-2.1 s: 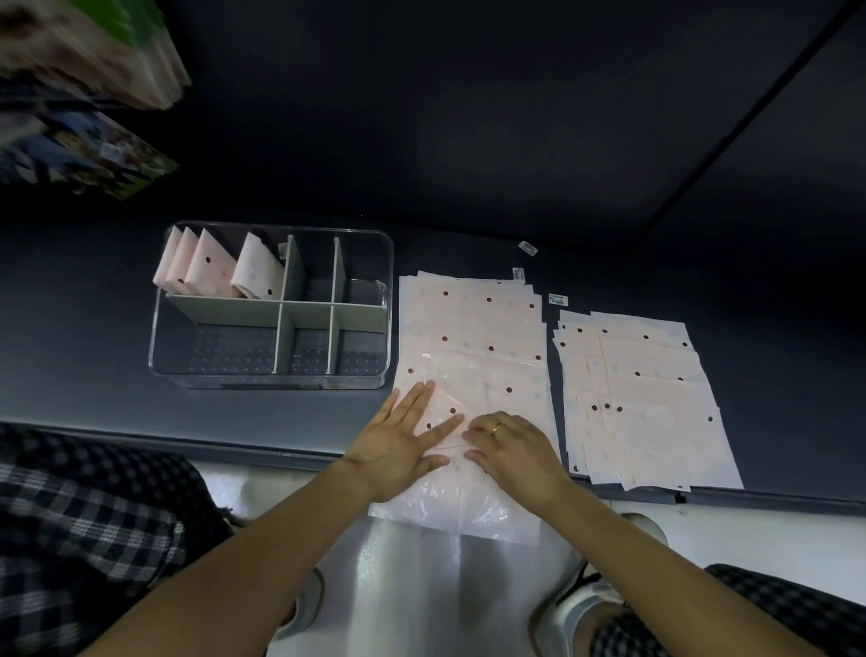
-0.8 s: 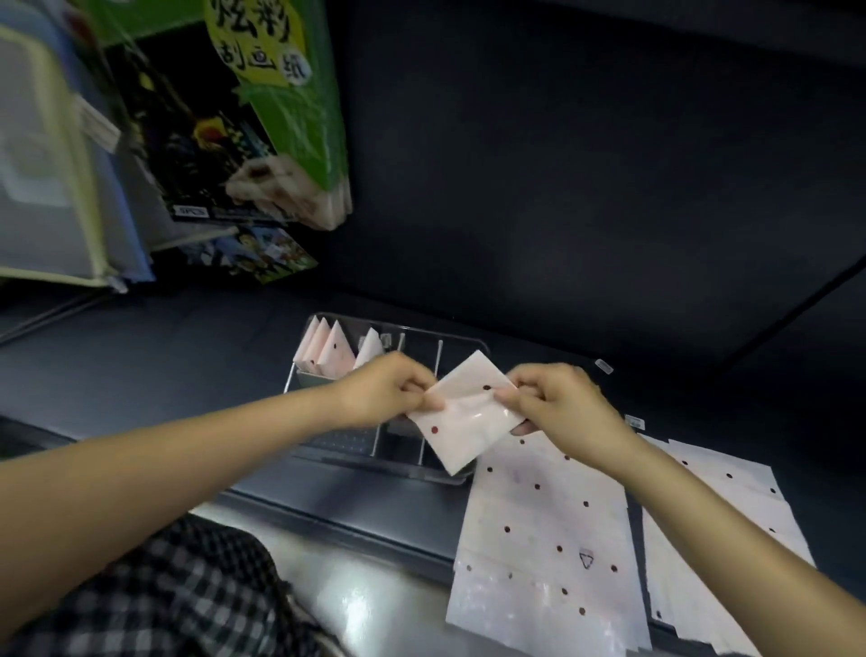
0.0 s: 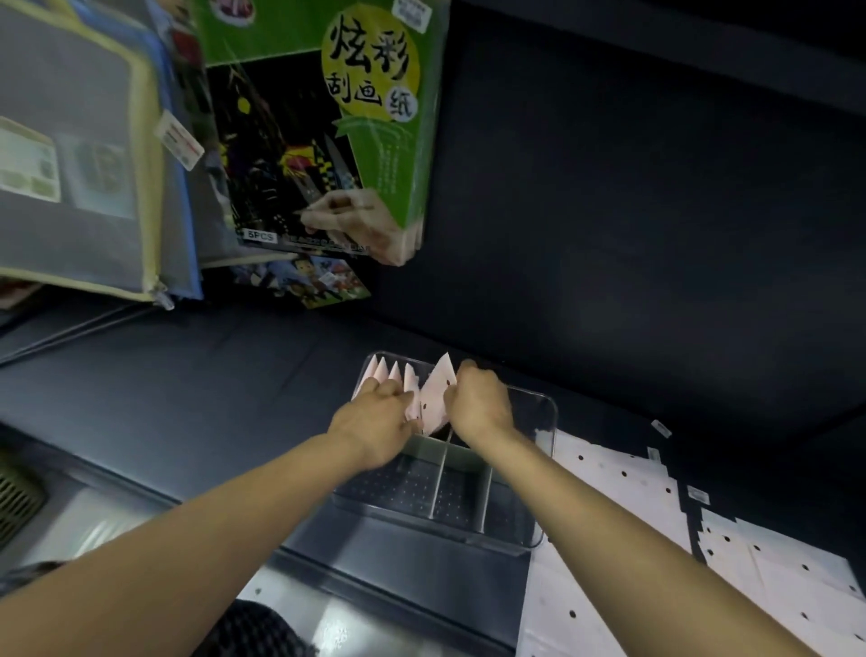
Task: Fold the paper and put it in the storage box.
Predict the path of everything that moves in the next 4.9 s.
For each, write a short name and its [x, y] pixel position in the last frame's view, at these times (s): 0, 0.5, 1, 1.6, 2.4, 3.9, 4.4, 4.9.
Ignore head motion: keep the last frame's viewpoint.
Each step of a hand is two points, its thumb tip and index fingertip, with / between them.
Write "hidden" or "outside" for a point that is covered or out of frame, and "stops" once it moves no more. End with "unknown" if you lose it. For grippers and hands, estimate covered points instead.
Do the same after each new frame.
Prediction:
pink dotted plastic bag: [437, 394] [413, 384] [432, 396] stops
pink dotted plastic bag: [595, 576] [595, 576] [595, 576] [588, 614] [618, 597] [600, 577] [587, 603] [599, 600]
left hand: [418, 414]/[413, 388] [404, 412]/[415, 386] [454, 453]/[456, 423] outside/[581, 645] [603, 562]/[594, 573] outside/[562, 625] outside/[586, 599] [567, 600]/[569, 594]
right hand: [462, 383]/[462, 380] [411, 378]/[407, 408] [560, 485]/[546, 488] outside [732, 614]/[739, 633] outside outside/[664, 656] [704, 615]/[702, 611]

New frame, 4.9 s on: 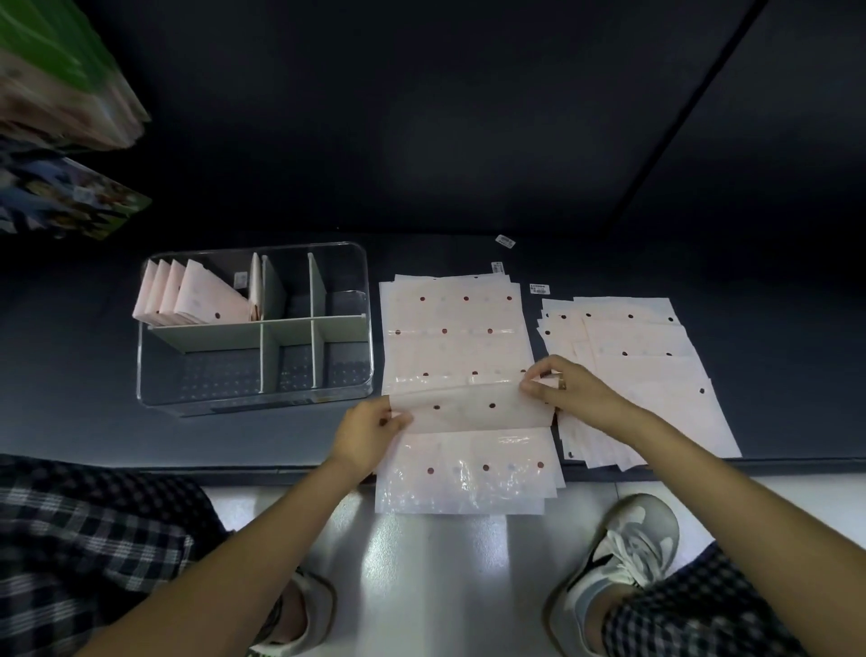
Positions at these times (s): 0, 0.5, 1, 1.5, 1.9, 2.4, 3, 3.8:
pink dotted plastic bag: [468, 406] [476, 400] [473, 399] [472, 399] [483, 415] [454, 475] [451, 420] [448, 431]
left hand: [409, 415]/[415, 409] [433, 402]/[407, 358] [463, 458]/[459, 396] [462, 460]/[472, 411] [472, 462]/[465, 421] [425, 473]/[444, 456] [423, 440]/[414, 419] [461, 518]/[471, 450]
right hand: [520, 382]/[524, 380] [534, 383]/[538, 391] [500, 385]/[506, 362] [502, 432]/[511, 377] [548, 430]/[537, 430] [461, 507]/[455, 466] [473, 431]/[481, 445] [448, 397]/[436, 385]

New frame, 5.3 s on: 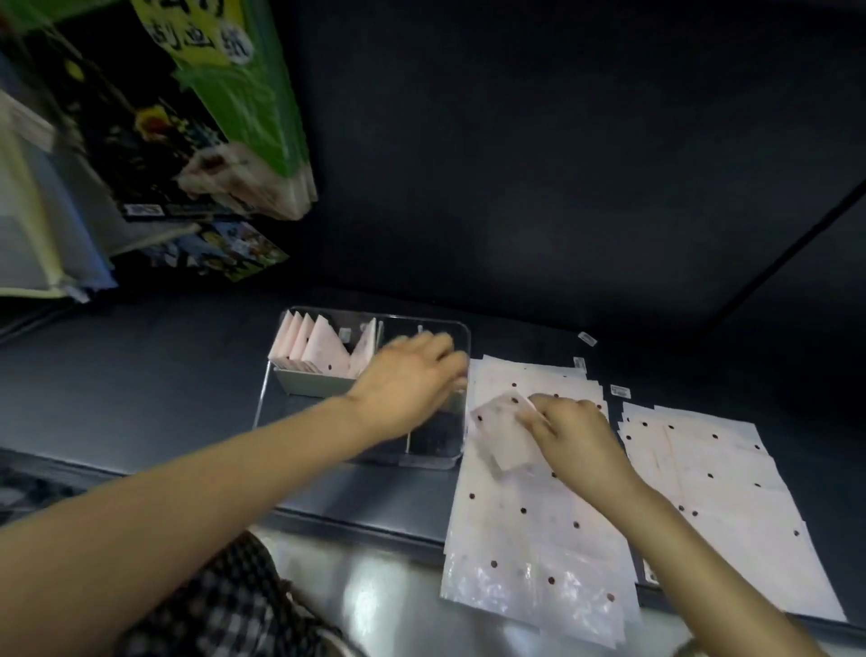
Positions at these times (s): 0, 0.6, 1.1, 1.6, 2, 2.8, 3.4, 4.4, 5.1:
pink dotted plastic bag: [505, 431] [385, 334] [349, 341] [339, 353] stops
pink dotted plastic bag: [539, 528] [539, 528] [539, 528] [539, 528] [539, 528] [536, 536] [554, 461] [535, 480] [536, 507]
left hand: [458, 380]/[454, 368] [340, 358]/[332, 366] [326, 364]/[336, 363] [319, 365]/[324, 350] [444, 459]/[445, 445] [493, 569]/[489, 579] [544, 525]/[542, 461] [518, 530]/[500, 484] [507, 527]/[511, 500]
right hand: [521, 405]/[539, 439] [404, 316]/[399, 315] [352, 319]/[351, 332] [340, 333]/[344, 352] [520, 486]/[517, 465] [612, 545]/[632, 572] [617, 425]/[624, 438] [573, 520]/[574, 498] [602, 517]/[578, 514]

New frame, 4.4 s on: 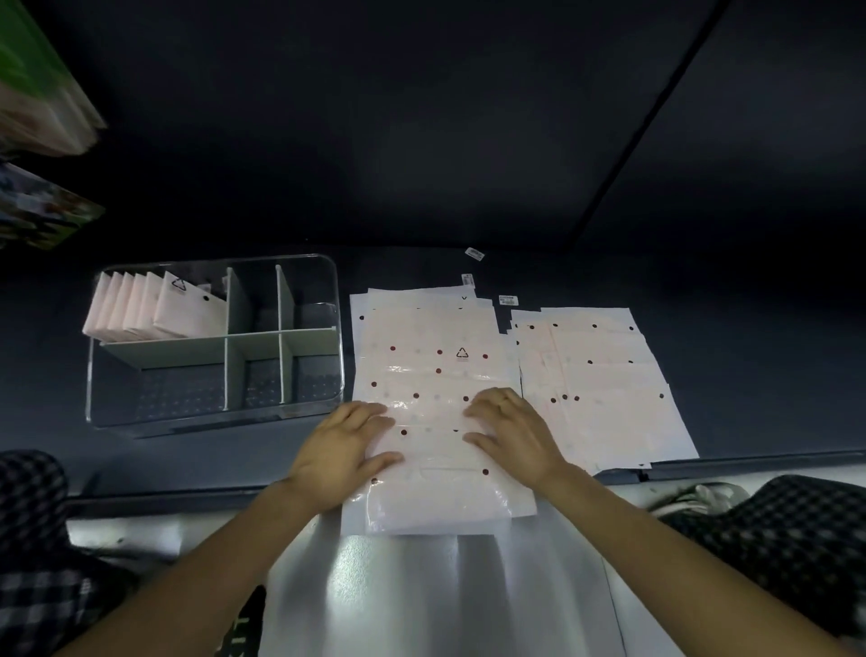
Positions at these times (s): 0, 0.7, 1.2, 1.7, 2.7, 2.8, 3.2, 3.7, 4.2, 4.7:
pink dotted plastic bag: [436, 402] [438, 428] [444, 425] [426, 435] [435, 467] [434, 462] [419, 425] [416, 427] [399, 443] [409, 436]
left hand: [402, 453]/[394, 414] [398, 453]/[402, 426] [429, 456]/[418, 400] [437, 515]/[438, 445] [418, 472]/[436, 455] [422, 468]/[433, 459] [407, 452]/[400, 439] [433, 495]/[415, 434] [416, 522]/[424, 452] [419, 500]/[415, 436]
right hand: [467, 431]/[468, 410] [487, 422]/[466, 424] [454, 404]/[451, 386] [433, 451]/[439, 403] [448, 499]/[448, 477] [452, 495]/[446, 452] [441, 430]/[444, 434] [431, 422]/[439, 431] [405, 421]/[394, 408] [428, 431]/[424, 424]

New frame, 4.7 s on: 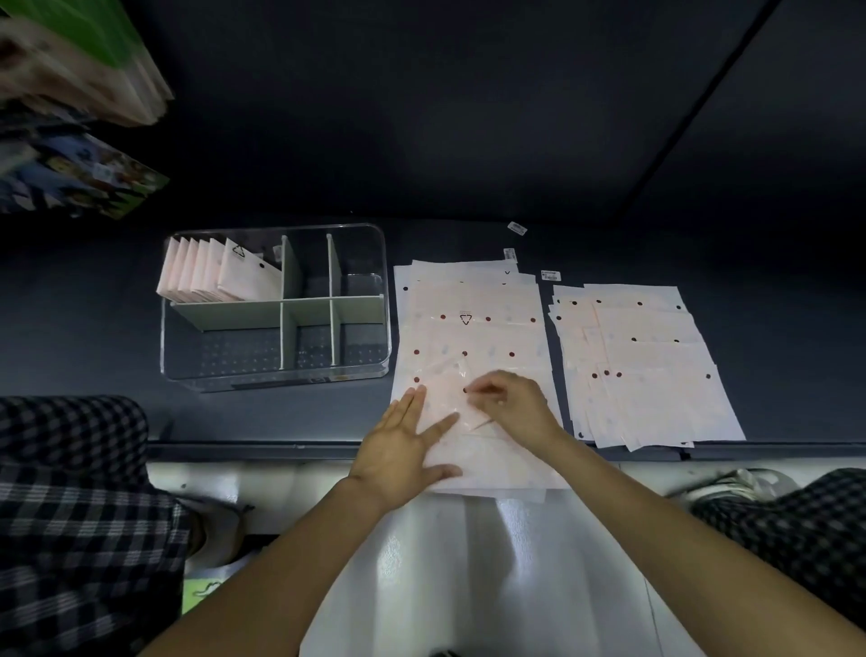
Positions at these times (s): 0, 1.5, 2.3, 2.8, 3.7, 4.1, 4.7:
pink dotted plastic bag: [451, 404] [294, 241] [246, 260] [236, 264] [251, 272] stops
left hand: [460, 463]/[457, 403] [235, 276]/[230, 269] [216, 291]/[220, 274] [224, 307]/[222, 286] [415, 482]/[425, 407] [425, 479]/[438, 414] [422, 455]/[431, 439]
right hand: [470, 399]/[466, 392] [298, 226]/[298, 231] [204, 243]/[232, 285] [206, 254]/[229, 274] [532, 479]/[523, 412] [542, 440]/[533, 441] [540, 458]/[543, 459]

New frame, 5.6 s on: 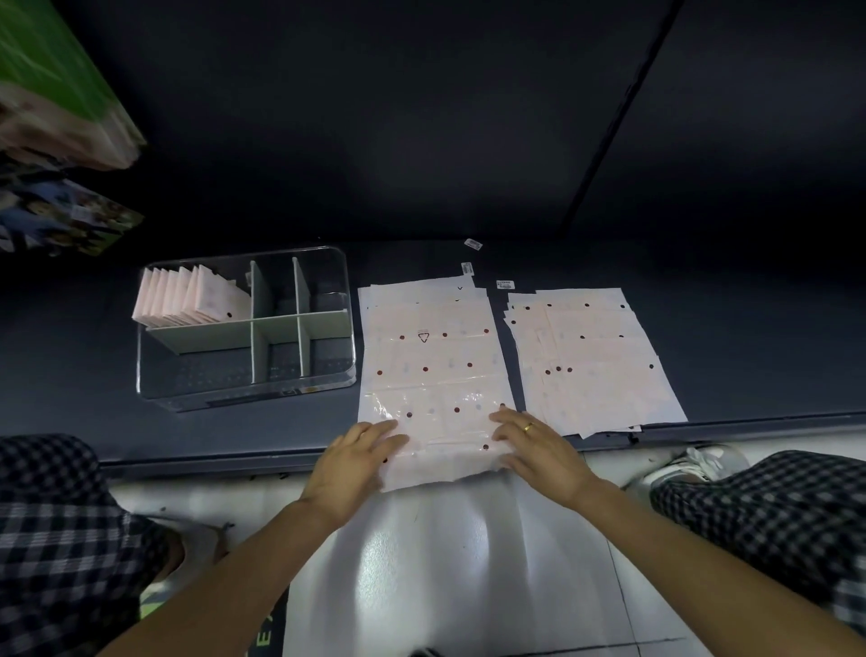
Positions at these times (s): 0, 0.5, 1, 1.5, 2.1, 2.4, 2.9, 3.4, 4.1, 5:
pink dotted plastic bag: [436, 402] [439, 419] [442, 357] [443, 355] [439, 369] [437, 371] [433, 398] [445, 381] [446, 385] [429, 409]
left hand: [379, 471]/[405, 427] [401, 450]/[400, 443] [386, 336]/[373, 318] [431, 428]/[415, 387] [410, 441]/[394, 383] [413, 430]/[394, 380] [410, 412]/[406, 378] [420, 402]/[411, 361] [436, 434]/[439, 390] [408, 430]/[425, 417]
right hand: [505, 451]/[497, 434] [506, 427]/[504, 433] [494, 324]/[493, 334] [493, 311]/[500, 302] [499, 406]/[493, 373] [472, 405]/[469, 393] [477, 378]/[473, 380] [450, 352]/[449, 347] [476, 399]/[473, 356] [448, 451]/[436, 399]

